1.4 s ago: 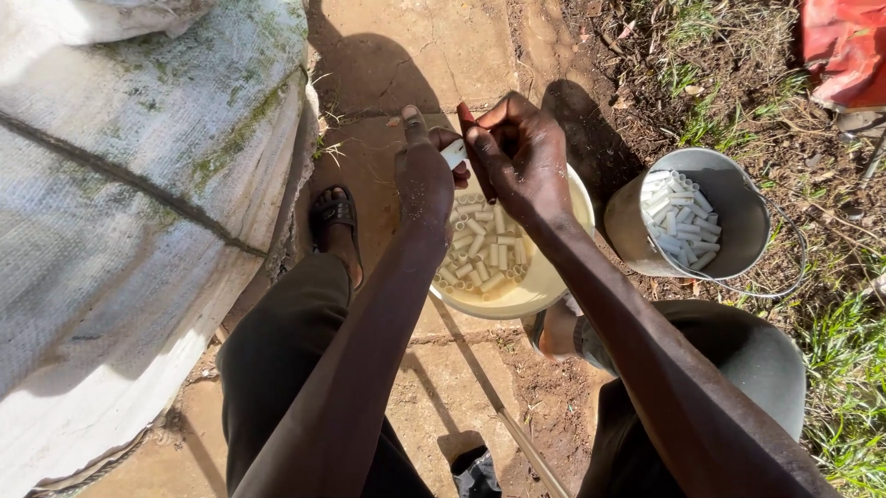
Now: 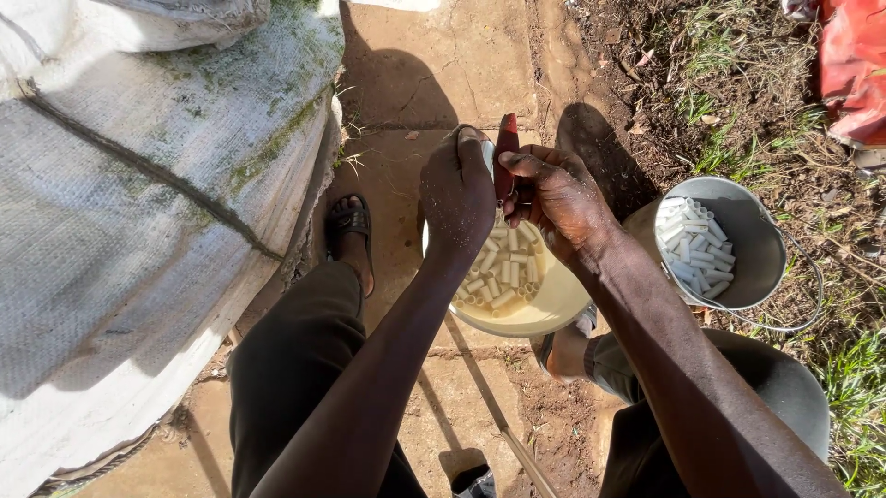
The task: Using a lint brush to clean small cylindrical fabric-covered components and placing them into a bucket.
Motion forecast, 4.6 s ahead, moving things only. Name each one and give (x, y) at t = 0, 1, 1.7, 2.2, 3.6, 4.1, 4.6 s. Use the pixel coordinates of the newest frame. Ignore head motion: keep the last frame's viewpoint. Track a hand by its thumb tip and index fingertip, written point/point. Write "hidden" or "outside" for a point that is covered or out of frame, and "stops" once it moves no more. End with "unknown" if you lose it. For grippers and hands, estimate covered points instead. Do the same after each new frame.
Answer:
small white cylinder: (489, 156) (498, 168) (512, 181) hidden (510, 180) hidden hidden
red lint brush: (505, 155) (515, 152) (527, 157) (521, 161) (529, 155) (513, 156) (512, 166)
left hand: (465, 135)/(489, 146) (484, 137)/(499, 142) (502, 154)/(515, 167) (499, 150)/(511, 161) (501, 147)/(512, 162) (495, 151)/(506, 165) (492, 155)/(502, 170)
right hand: (501, 161)/(499, 171) (509, 153)/(510, 171) (522, 154)/(517, 171) (516, 162)/(509, 177) (522, 156)/(519, 178) (512, 162)/(506, 178) (508, 170)/(498, 184)

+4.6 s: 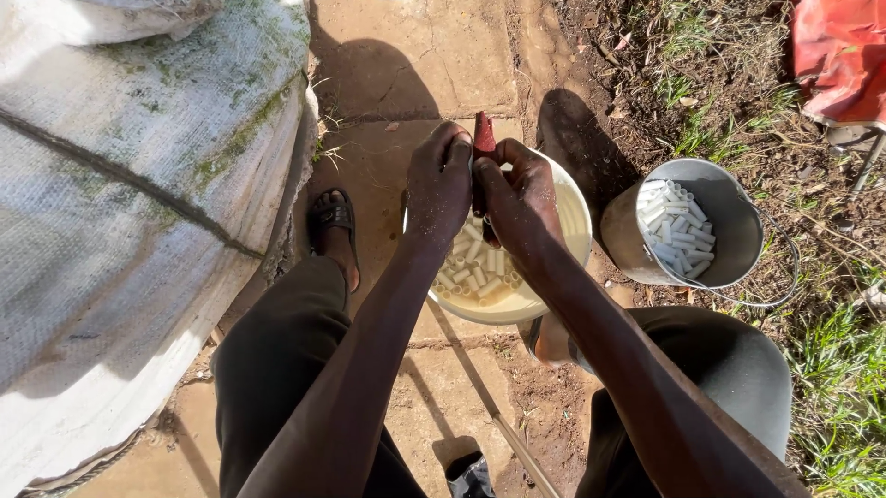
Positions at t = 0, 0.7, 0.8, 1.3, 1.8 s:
small white cylinder: hidden (491, 170) (473, 168) (474, 163) (484, 165)
red lint brush: (483, 149) (526, 121) (533, 120) (494, 143) (497, 136)
right hand: (479, 154)/(471, 169) (520, 119)/(508, 133) (531, 116)/(518, 136) (487, 136)/(483, 170) (489, 133)/(485, 165)

